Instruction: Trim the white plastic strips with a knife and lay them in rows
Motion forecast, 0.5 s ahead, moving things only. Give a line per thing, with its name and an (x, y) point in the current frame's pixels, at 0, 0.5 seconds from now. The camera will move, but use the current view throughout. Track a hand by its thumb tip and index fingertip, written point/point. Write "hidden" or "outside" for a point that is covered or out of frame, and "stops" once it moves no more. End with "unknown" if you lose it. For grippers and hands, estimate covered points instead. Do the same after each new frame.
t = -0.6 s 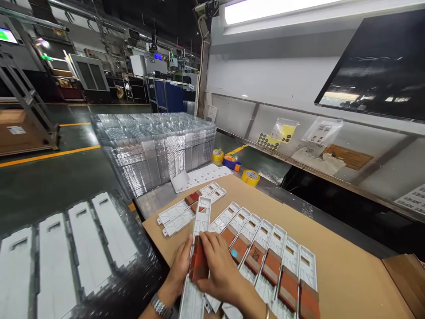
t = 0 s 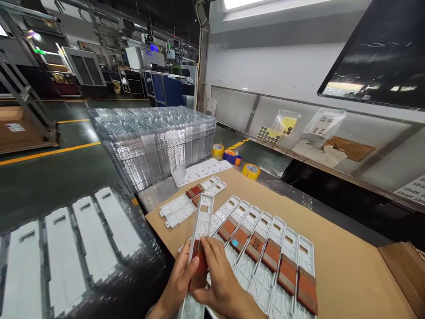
left hand: (198, 254)/(200, 237) (197, 263)/(199, 239)

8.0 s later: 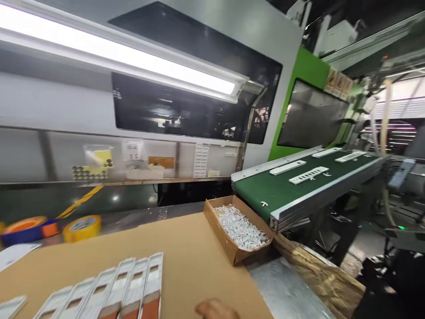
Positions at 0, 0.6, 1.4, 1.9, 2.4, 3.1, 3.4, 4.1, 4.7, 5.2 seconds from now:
white ladder-like slotted plastic strip: (309, 175) (307, 172) (229, 210) outside outside outside outside outside outside outside
utility knife: hidden hidden hidden hidden outside (222, 313) (210, 308) (206, 307) stops

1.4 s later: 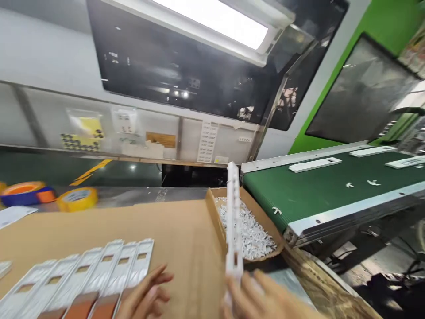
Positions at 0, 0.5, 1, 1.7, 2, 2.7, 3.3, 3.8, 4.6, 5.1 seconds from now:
white ladder-like slotted plastic strip: (234, 226) outside outside outside outside outside stops
utility knife: hidden hidden outside outside outside outside outside outside outside (194, 315)

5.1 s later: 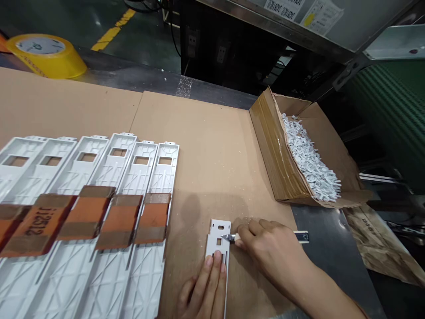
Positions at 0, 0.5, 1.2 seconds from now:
utility knife: (239, 237) (242, 247) (237, 244)
right hand: (243, 235)/(246, 238) (250, 250)/(246, 243) (241, 244)/(241, 240)

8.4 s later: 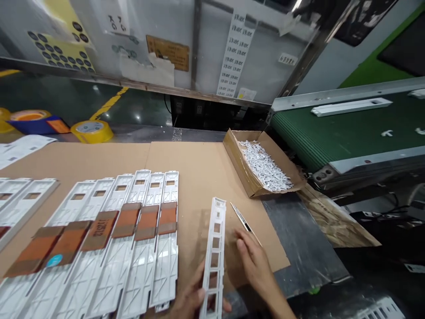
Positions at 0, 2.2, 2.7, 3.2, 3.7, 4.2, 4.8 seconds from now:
utility knife: (244, 222) (244, 222) (244, 222) (244, 222) (240, 217) (220, 308) outside
long white plastic channel strip: (351, 106) (351, 106) (350, 104) (254, 108) (106, 282) outside outside
right hand: (239, 239)/(233, 229) (390, 145)/(373, 135) (313, 97)/(312, 106) (246, 132)/(259, 94) (242, 220)/(241, 216) (225, 311)/(215, 304) outside

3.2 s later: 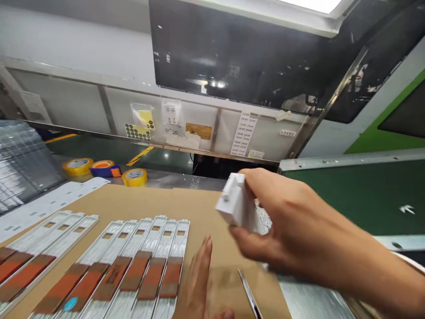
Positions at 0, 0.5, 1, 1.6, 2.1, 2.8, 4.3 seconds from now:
utility knife: (250, 295) (246, 297) outside outside outside outside outside
long white plastic channel strip: (239, 206) outside outside outside outside outside outside
left hand: (227, 309)/(212, 253) (104, 306)/(152, 275) outside/(92, 313) outside outside outside outside
right hand: (229, 228)/(238, 205) (249, 303)/(248, 297) outside unknown

